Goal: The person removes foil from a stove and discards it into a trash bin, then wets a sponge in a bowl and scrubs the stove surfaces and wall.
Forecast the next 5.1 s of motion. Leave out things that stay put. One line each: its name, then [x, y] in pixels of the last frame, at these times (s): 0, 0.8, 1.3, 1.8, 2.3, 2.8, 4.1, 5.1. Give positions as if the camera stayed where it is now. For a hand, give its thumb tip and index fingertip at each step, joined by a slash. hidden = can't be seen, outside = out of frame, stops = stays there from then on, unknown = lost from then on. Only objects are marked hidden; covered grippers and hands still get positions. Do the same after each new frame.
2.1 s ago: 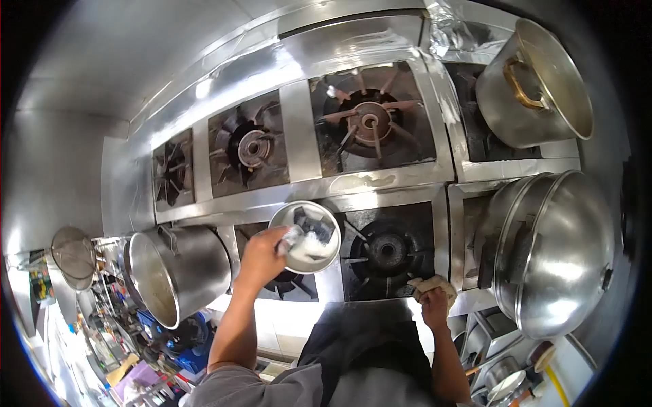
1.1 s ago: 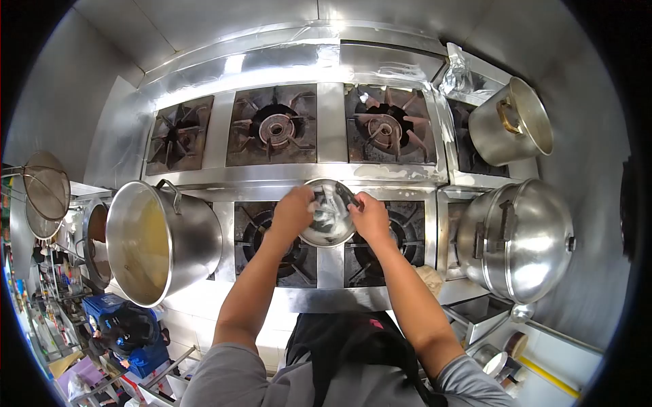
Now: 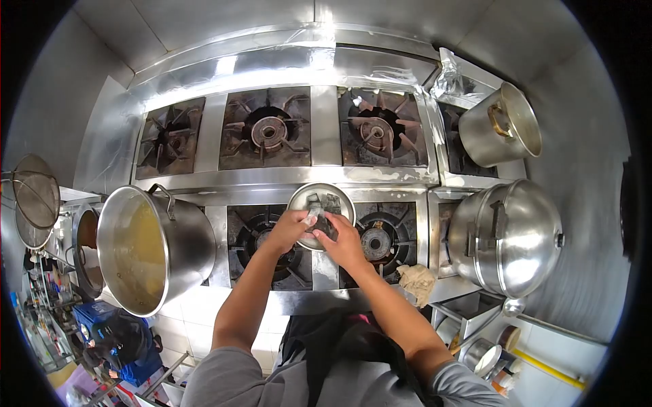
soapy dark scouring sponge: [320, 223] [324, 222] [334, 225] [333, 240] hidden hidden [311, 233] [310, 233]
left hand: [316, 217]/[319, 221] [312, 222]/[309, 219] [316, 234]/[324, 206] [321, 249]/[324, 222] unknown
right hand: [319, 233]/[328, 212] [339, 225]/[345, 210] [355, 234]/[353, 228] [357, 233]/[348, 231] unknown

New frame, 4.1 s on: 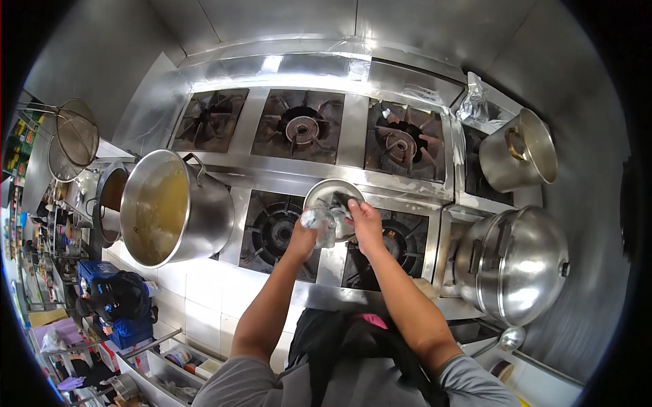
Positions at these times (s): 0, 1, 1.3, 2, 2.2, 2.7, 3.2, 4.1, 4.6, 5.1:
soapy dark scouring sponge: [323, 221] [322, 219] [313, 214] [320, 210] [323, 208] [328, 215] [326, 207] [329, 189] [358, 150] [388, 92]
left hand: [323, 222]/[321, 209] [331, 218]/[316, 206] [324, 208]/[314, 201] [312, 187]/[328, 193] [310, 185]/[329, 192] [323, 223]/[325, 206] [334, 219]/[329, 206] [332, 195]/[333, 189] [361, 160]/[361, 146] [380, 95]/[389, 88]
right hand: [354, 201]/[347, 202] [346, 211]/[338, 209] [334, 219]/[328, 207] [325, 209]/[331, 208] [325, 205]/[330, 203] [338, 207]/[341, 210] [346, 209]/[346, 188] [422, 288]/[424, 289] [420, 291]/[423, 294] [419, 291]/[422, 295]

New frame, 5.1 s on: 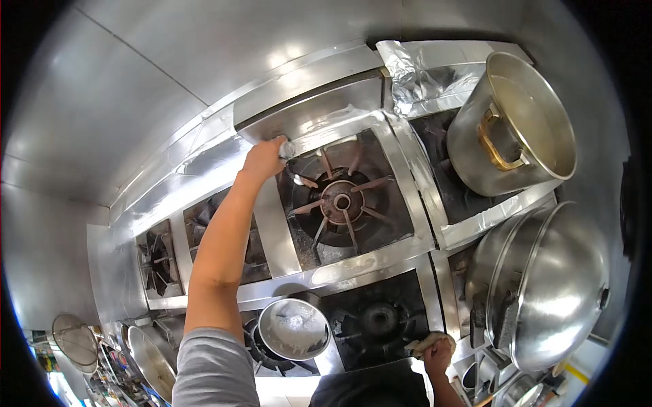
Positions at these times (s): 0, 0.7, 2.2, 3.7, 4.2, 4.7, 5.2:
soapy dark scouring sponge: [285, 151] [309, 140] [300, 145] [331, 132] [341, 121] [380, 117] [329, 124]
left hand: [277, 161]/[284, 144] [301, 150]/[311, 140] [298, 152]/[308, 142] [335, 141]/[334, 134] [341, 134]/[343, 126] [366, 121]/[369, 111] [324, 137]/[323, 135]

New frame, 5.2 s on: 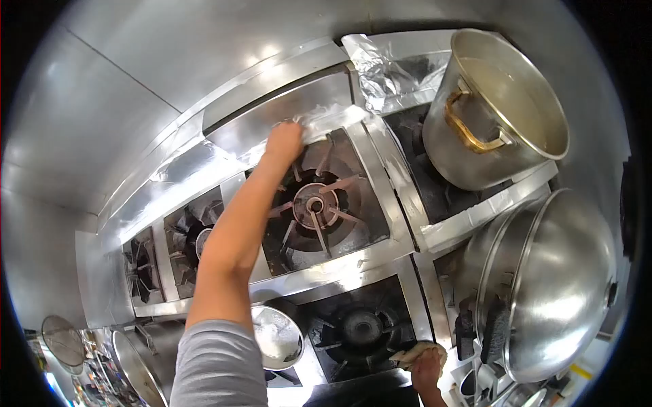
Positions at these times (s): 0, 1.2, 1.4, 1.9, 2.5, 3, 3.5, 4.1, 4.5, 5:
soapy dark scouring sponge: [298, 125] [241, 130] [247, 130] [242, 94] [339, 46] [314, 51] [264, 78] [274, 70] [281, 67] [288, 65]
left hand: [294, 139]/[293, 137] [248, 126]/[233, 126] [256, 130]/[243, 123] [248, 100]/[243, 88] [340, 57]/[339, 43] [313, 60]/[313, 46] [269, 83]/[265, 70] [277, 76]/[269, 65] [284, 68]/[276, 64] [288, 69]/[282, 61]

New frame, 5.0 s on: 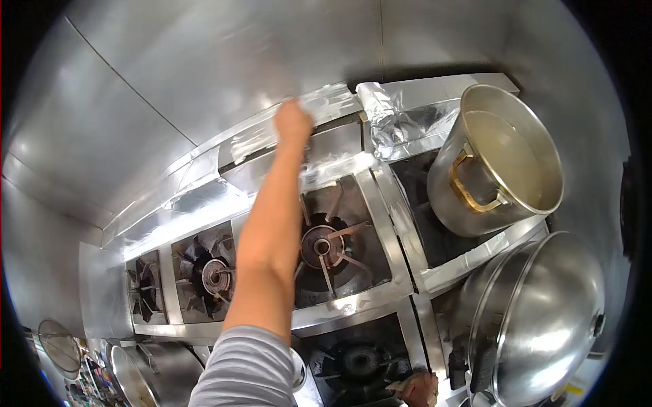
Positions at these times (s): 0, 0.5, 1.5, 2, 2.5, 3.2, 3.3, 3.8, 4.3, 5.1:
soapy dark scouring sponge: [303, 109] [335, 94] [321, 137] [360, 155] [337, 169] [382, 175] [390, 179] [391, 186] [396, 193] [390, 186]
left hand: [303, 113]/[297, 104] [333, 102]/[328, 92] [326, 159]/[334, 138] [355, 164]/[362, 160] [334, 175]/[339, 163] [376, 179]/[381, 173] [385, 183]/[391, 174] [387, 191]/[391, 183] [393, 194]/[395, 186] [381, 189]/[389, 179]

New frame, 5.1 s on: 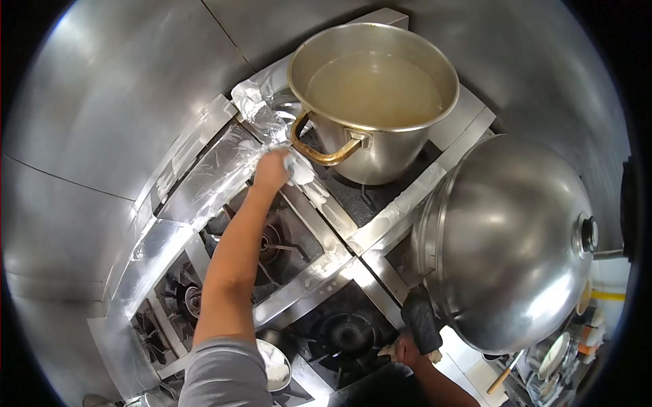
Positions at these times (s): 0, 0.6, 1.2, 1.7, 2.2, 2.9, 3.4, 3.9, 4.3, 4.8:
soapy dark scouring sponge: [292, 166] [329, 210] [326, 213] [330, 226] [341, 246] [268, 313] [260, 317] [271, 352] [275, 398] [249, 385]
beige cloth: [405, 351] [407, 353] [411, 357] [412, 355] [408, 357] [403, 365] [403, 365] [395, 371] [386, 398] hidden
left hand: [284, 172]/[290, 160] [334, 222]/[338, 213] [324, 221]/[333, 208] [332, 232]/[335, 224] [346, 258]/[348, 242] [283, 319]/[283, 310] [280, 322]/[273, 314] [280, 363]/[271, 344] [273, 400]/[264, 389] [245, 389]/[225, 376]
right hand: [406, 337]/[404, 335] [402, 341]/[404, 340] [402, 344]/[405, 343] [401, 343]/[403, 343] [403, 343]/[405, 343] [400, 346]/[403, 343] [401, 347]/[404, 343] [403, 347]/[405, 344] [294, 398]/[288, 377] [261, 380]/[265, 374]

